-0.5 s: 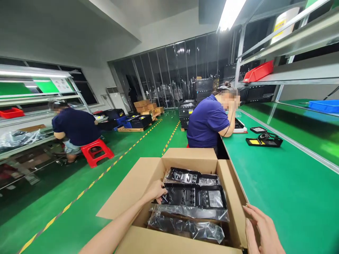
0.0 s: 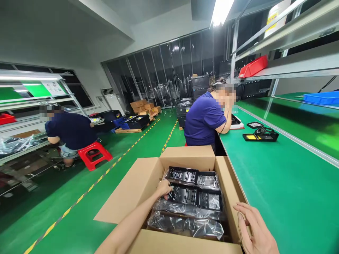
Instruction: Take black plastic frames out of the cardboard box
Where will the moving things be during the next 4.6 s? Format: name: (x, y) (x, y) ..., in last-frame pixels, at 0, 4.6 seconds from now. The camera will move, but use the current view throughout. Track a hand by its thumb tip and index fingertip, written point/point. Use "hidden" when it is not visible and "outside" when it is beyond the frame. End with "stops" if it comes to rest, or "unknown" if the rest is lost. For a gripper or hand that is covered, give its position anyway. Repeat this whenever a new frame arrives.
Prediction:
black plastic frame: (194, 196) (194, 180)
left hand: (174, 188)/(171, 186) (102, 170)/(97, 170)
right hand: (241, 219)/(235, 208) (242, 210)/(237, 210)

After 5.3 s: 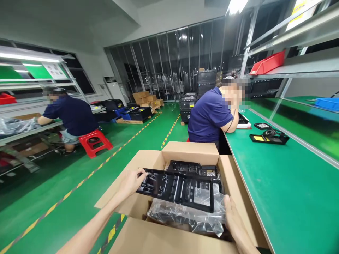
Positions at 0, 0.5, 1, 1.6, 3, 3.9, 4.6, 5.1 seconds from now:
black plastic frame: (176, 189) (189, 199) (159, 164) (195, 185) (196, 188) (196, 187) (194, 200) (194, 200)
clear plastic bag: (203, 207) (196, 215) (195, 180) (197, 175) stops
clear plastic bag: (186, 219) (186, 219) (186, 219) (186, 219) (186, 219) (186, 219) (194, 221) (193, 222)
left hand: (147, 172)/(146, 177) (165, 184)/(161, 188) (139, 165)/(134, 171) (171, 175)/(167, 179) (173, 178)/(170, 178) (173, 180)/(169, 179) (187, 224)/(184, 220) (184, 232)/(184, 222)

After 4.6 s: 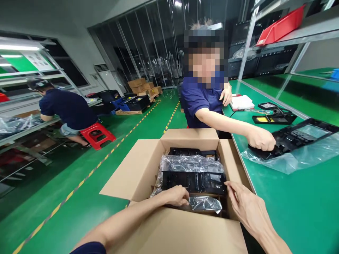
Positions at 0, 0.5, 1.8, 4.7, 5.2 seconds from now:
black plastic frame: (191, 203) (189, 203) (190, 202) (108, 142) (181, 169)
clear plastic bag: (193, 203) (192, 203) (193, 202) hidden (190, 195)
left hand: (188, 205)/(185, 201) (186, 211)/(186, 202) (178, 204)/(179, 201) (78, 161)/(78, 170) (151, 167)/(150, 171)

